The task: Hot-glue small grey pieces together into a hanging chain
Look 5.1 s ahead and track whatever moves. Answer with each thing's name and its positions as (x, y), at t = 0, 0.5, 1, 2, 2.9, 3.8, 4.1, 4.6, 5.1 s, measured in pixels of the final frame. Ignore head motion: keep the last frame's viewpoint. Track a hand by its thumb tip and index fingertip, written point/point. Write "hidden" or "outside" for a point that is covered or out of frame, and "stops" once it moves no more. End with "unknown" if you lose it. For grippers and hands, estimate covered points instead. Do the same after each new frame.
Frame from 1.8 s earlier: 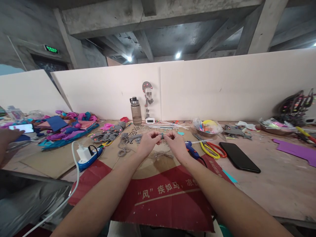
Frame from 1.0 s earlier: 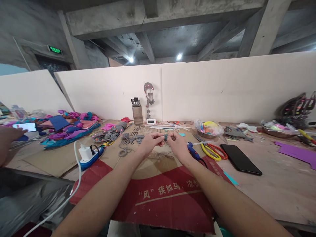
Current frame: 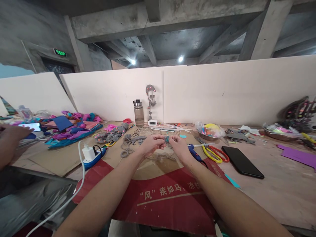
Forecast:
small grey and teal ornament on a string: (167, 140) (168, 139) (168, 139) (167, 140) (161, 138) (166, 140) (165, 141) (164, 140) (167, 141)
left hand: (165, 142)/(167, 139) (156, 138)/(158, 139) (160, 136)/(159, 137) (165, 138)/(166, 139) (161, 137)/(159, 137) (166, 142)/(166, 140) (164, 140)/(164, 140) (164, 138)/(162, 139) (166, 141)/(165, 141)

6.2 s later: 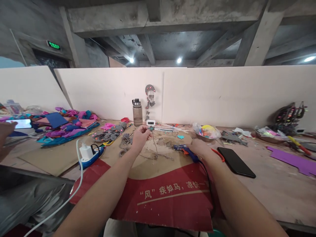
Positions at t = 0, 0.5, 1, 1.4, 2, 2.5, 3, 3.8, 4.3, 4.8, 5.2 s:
small grey and teal ornament on a string: (152, 129) (153, 128) (153, 128) (153, 128) (155, 127) (154, 128) (155, 129) (155, 128) (154, 128) (156, 130) (158, 132)
blue hot glue gun: (187, 151) (184, 146) (179, 139) (175, 131) (170, 132) (171, 132) (170, 132) (171, 132) (181, 138) (186, 142) (191, 149)
left hand: (152, 129)/(150, 130) (153, 128)/(150, 129) (153, 129)/(151, 131) (153, 129)/(152, 132) (153, 129)/(152, 132) (154, 128)/(152, 131) (155, 129)/(153, 132) (155, 129)/(153, 132) (153, 128)/(151, 132) (154, 130)/(153, 133) (158, 132)/(156, 135)

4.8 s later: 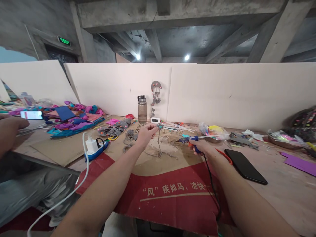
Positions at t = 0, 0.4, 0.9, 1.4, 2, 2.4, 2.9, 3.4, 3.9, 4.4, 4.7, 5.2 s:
small grey and teal ornament on a string: (160, 127) (163, 130) (169, 134) (170, 136) (170, 138) (170, 138) (171, 139) stops
blue hot glue gun: (192, 142) (197, 149) stops
left hand: (159, 127)/(157, 130) (163, 130)/(160, 132) (167, 135)/(166, 135) (169, 136)/(168, 138) (170, 138)/(169, 139) (171, 139)/(172, 140) (169, 140)/(172, 140) (168, 138)/(169, 137) (168, 139)/(168, 140) (164, 132)/(163, 141) (170, 141)/(171, 142) (171, 145)/(171, 145)
right hand: (189, 141)/(190, 145) (185, 136)/(188, 137) (169, 138)/(173, 134) (174, 136)/(173, 136) (173, 136)/(174, 137) (174, 137)/(173, 137) (175, 138)/(174, 140) (174, 138)/(174, 141) stops

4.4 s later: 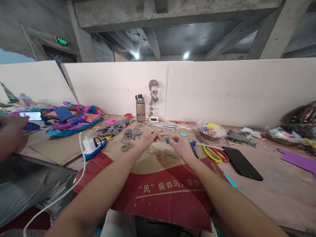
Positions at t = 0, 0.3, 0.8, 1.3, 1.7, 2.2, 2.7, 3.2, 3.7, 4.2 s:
left hand: (160, 130)/(160, 139) (167, 140)/(167, 140) (168, 143)/(168, 143) (167, 143)/(166, 144) (168, 144)/(167, 144) (167, 144)/(167, 145) (166, 141)/(166, 143) (169, 144)/(168, 144) (168, 141)/(167, 141) (168, 140)/(168, 140)

